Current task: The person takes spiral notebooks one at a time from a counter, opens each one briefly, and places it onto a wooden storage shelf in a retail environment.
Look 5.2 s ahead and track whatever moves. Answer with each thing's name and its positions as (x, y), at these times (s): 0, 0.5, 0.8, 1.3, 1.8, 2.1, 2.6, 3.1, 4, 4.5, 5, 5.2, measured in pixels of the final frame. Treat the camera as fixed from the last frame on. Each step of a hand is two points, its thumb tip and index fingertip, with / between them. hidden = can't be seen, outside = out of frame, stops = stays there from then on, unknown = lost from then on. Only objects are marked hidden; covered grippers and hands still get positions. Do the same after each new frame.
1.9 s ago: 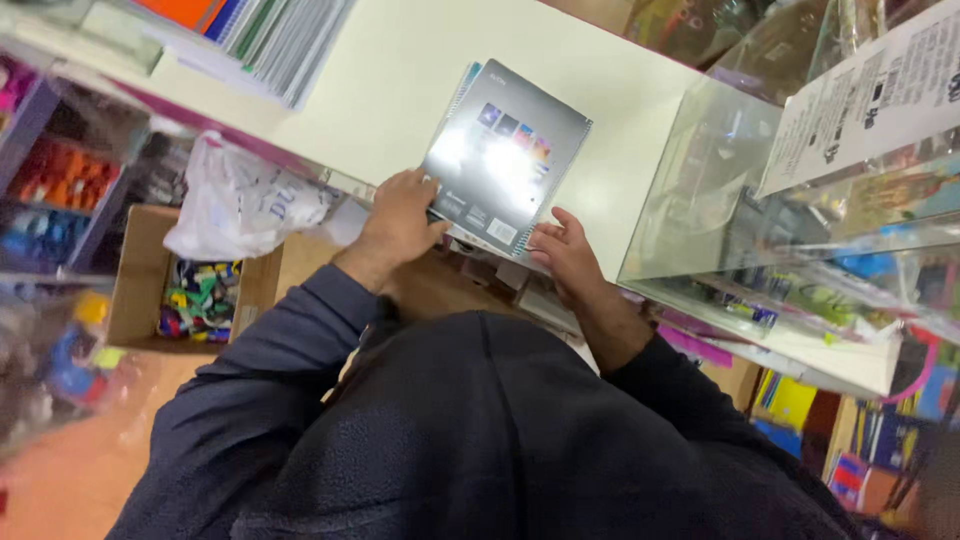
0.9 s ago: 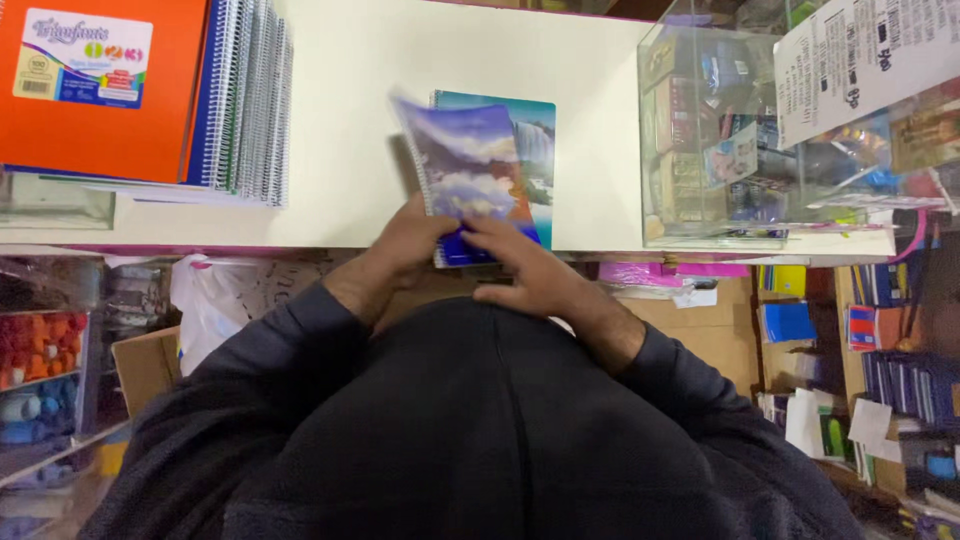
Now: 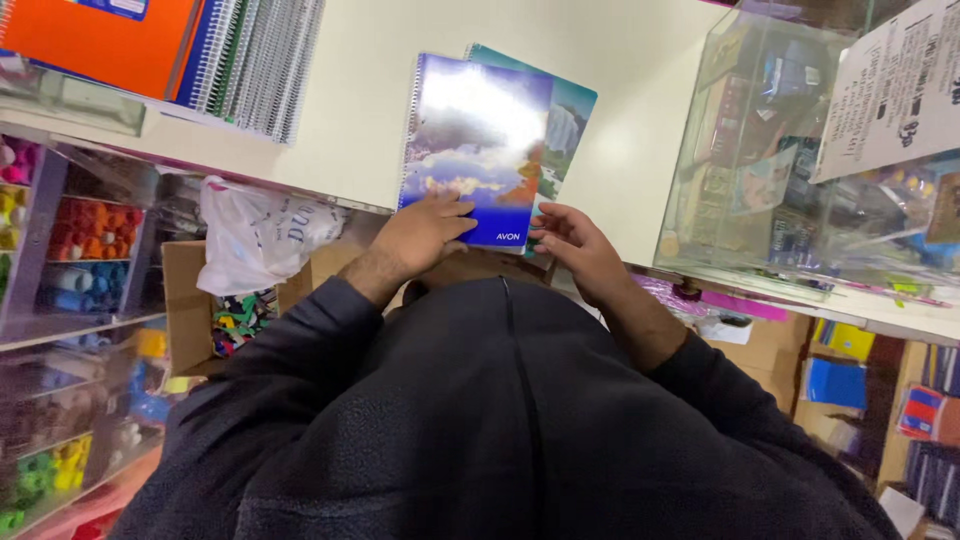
purple mountain-cover spiral notebook with gray back: (474, 150) (470, 165) (474, 166) (477, 179) (476, 224) (569, 360) outside outside outside outside outside outside
left hand: (465, 251)/(471, 225) (334, 194)/(336, 187) (352, 200)/(354, 200) (413, 232)/(407, 221) (412, 254)/(428, 217) (468, 343)/(496, 341) (671, 532)/(700, 516) (817, 536)/(834, 532) outside outside outside outside
right hand: (544, 241)/(545, 206) (551, 235)/(543, 214) (555, 230)/(545, 213) (541, 247)/(537, 232) (516, 322)/(536, 296) (551, 423)/(571, 402) outside outside outside outside outside outside

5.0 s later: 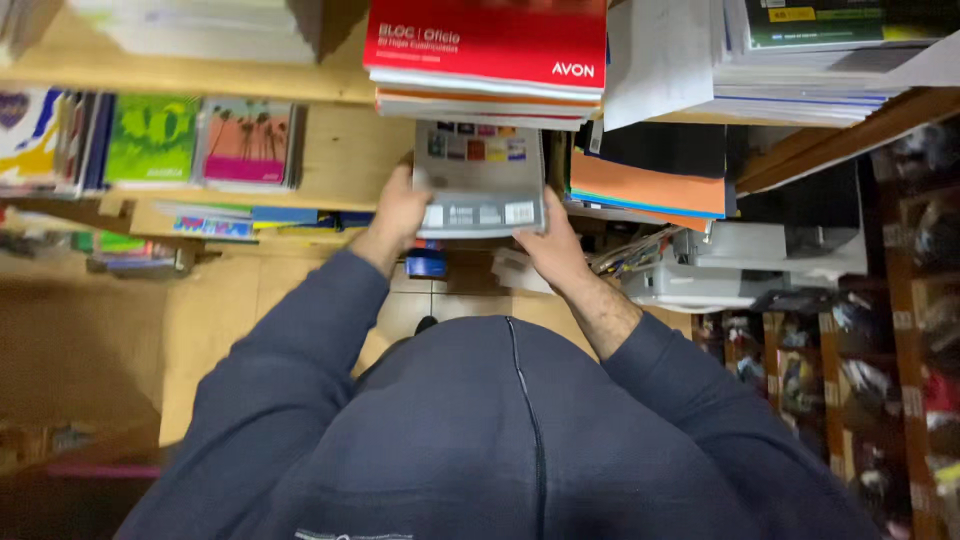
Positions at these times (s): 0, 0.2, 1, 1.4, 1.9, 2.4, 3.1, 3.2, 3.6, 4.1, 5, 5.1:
purple mountain-cover spiral notebook with gray back: (478, 168) (483, 161) (484, 156) (497, 142) (497, 142) (497, 142) hidden hidden hidden hidden hidden hidden
left hand: (433, 204)/(425, 172) (443, 147)/(437, 137) (437, 180)/(446, 167) (431, 193)/(439, 159) (479, 362)/(473, 339) outside outside outside outside outside outside outside
right hand: (511, 232)/(544, 187) (505, 220)/(532, 186) (500, 221)/(532, 198) (494, 242)/(515, 214) (577, 318)/(549, 297) (526, 485)/(501, 487) outside outside outside outside outside outside

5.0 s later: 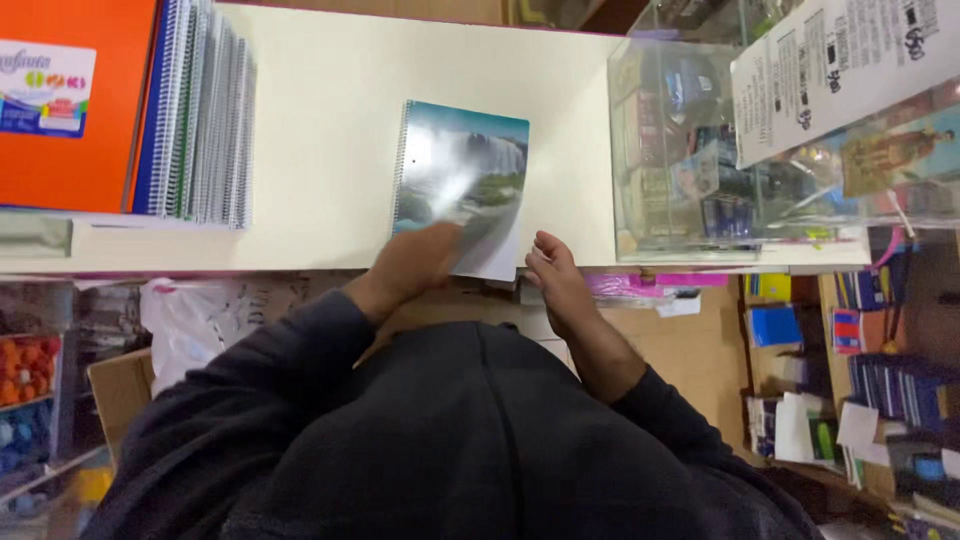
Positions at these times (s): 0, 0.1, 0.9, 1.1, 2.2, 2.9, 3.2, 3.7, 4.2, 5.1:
teal waterfall-cover spiral notebook: (461, 187) (462, 188) (455, 193) (456, 195) (452, 249) (733, 449) (829, 535) (936, 476) outside outside
left hand: (455, 246)/(449, 243) (408, 221)/(411, 220) (317, 271)/(308, 264) (325, 282)/(315, 277) (405, 274)/(406, 248) (631, 410)/(648, 372) (754, 497)/(735, 429) (810, 420)/(816, 408) (928, 381)/(939, 374) outside
right hand: (529, 256)/(541, 237) (532, 255)/(543, 236) (538, 241)/(533, 224) (550, 241)/(537, 227) (500, 316)/(514, 296) (686, 493)/(711, 469) outside/(774, 534) (858, 520)/(874, 508) (925, 489)/(922, 476) outside

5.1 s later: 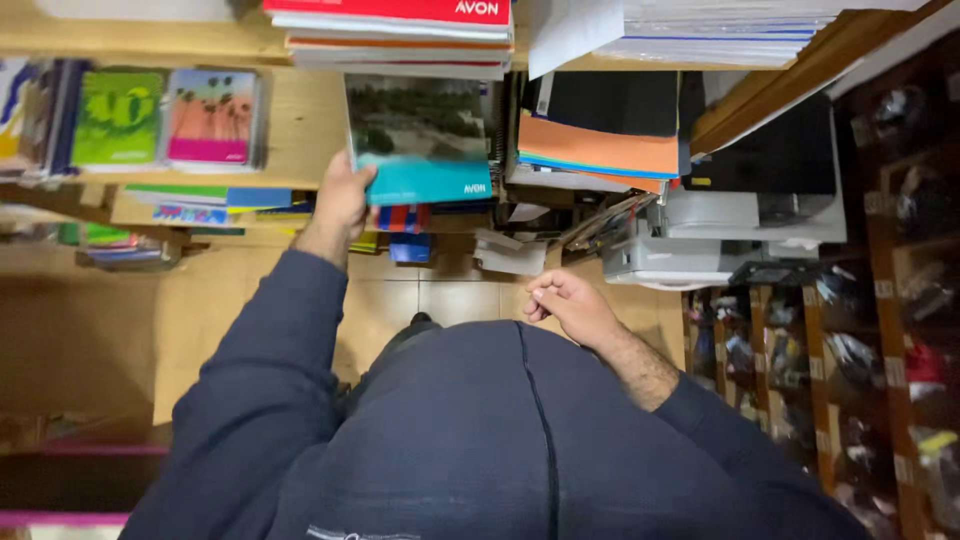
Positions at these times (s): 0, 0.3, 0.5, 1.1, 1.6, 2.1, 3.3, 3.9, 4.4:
teal waterfall-cover spiral notebook: (422, 132) (444, 131) (446, 127) (447, 112) (447, 112) (447, 112) hidden hidden hidden
left hand: (374, 165)/(366, 147) (401, 117)/(397, 117) (407, 115)/(402, 117) (392, 137)/(373, 109) (415, 275)/(408, 257) (425, 472)/(416, 461) outside outside outside
right hand: (538, 293)/(529, 286) (535, 274)/(528, 267) (530, 266)/(525, 260) (510, 255)/(503, 248) (542, 258)/(534, 251) (501, 369)/(497, 369) outside outside outside

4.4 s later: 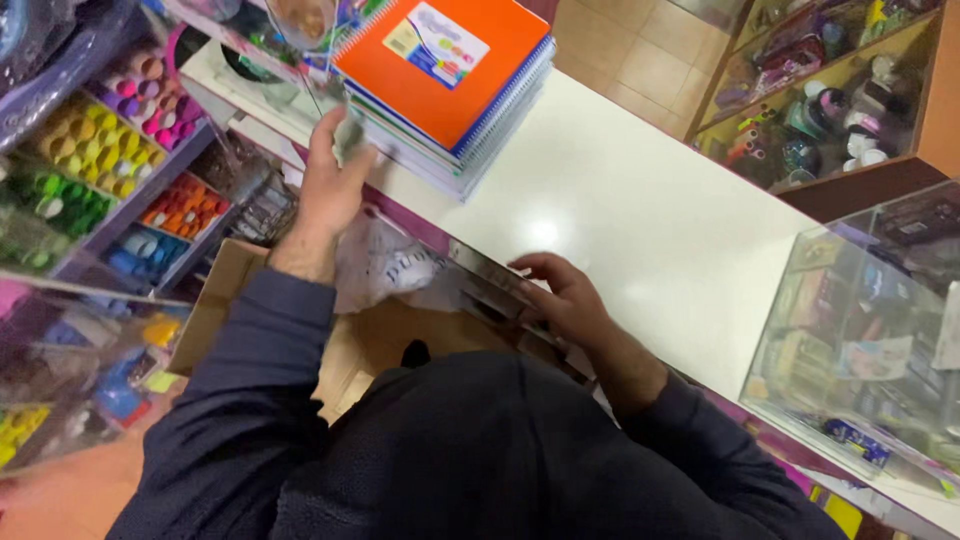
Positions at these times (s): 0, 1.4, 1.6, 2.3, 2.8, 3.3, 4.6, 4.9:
orange spiral notebook with label: (442, 52) (537, 106) (592, 221) (624, 287) (626, 285) (622, 269) (614, 323) (679, 430)
left hand: (376, 148)/(341, 109) (471, 162)/(454, 122) (538, 264)/(528, 230) (577, 346)/(567, 288) (553, 330)/(562, 293) (552, 290)/(531, 270) (578, 287)/(581, 297) (709, 365)/(726, 365)
right hand: (513, 290)/(509, 263) (568, 251)/(597, 189) (617, 307)/(650, 272) (651, 361)/(666, 345) (651, 345)/(652, 334) (597, 348)/(576, 296) (606, 390)/(629, 365) (648, 509)/(668, 491)

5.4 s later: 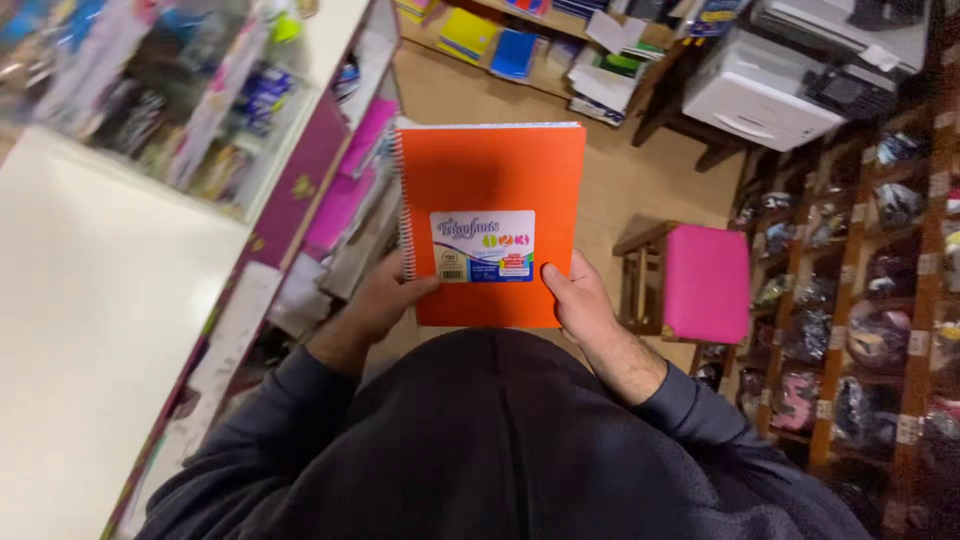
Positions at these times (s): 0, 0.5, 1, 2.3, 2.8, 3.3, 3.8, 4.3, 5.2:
orange spiral notebook with label: (489, 228) (530, 80) outside outside outside outside outside outside hidden
left hand: (442, 280)/(440, 254) (477, 155)/(475, 142) outside outside outside outside outside (477, 177)/(469, 177) (370, 484)/(362, 480)
right hand: (542, 264)/(536, 243) (553, 140)/(559, 107) outside outside outside outside outside (514, 111)/(508, 115) (352, 402)/(359, 407)

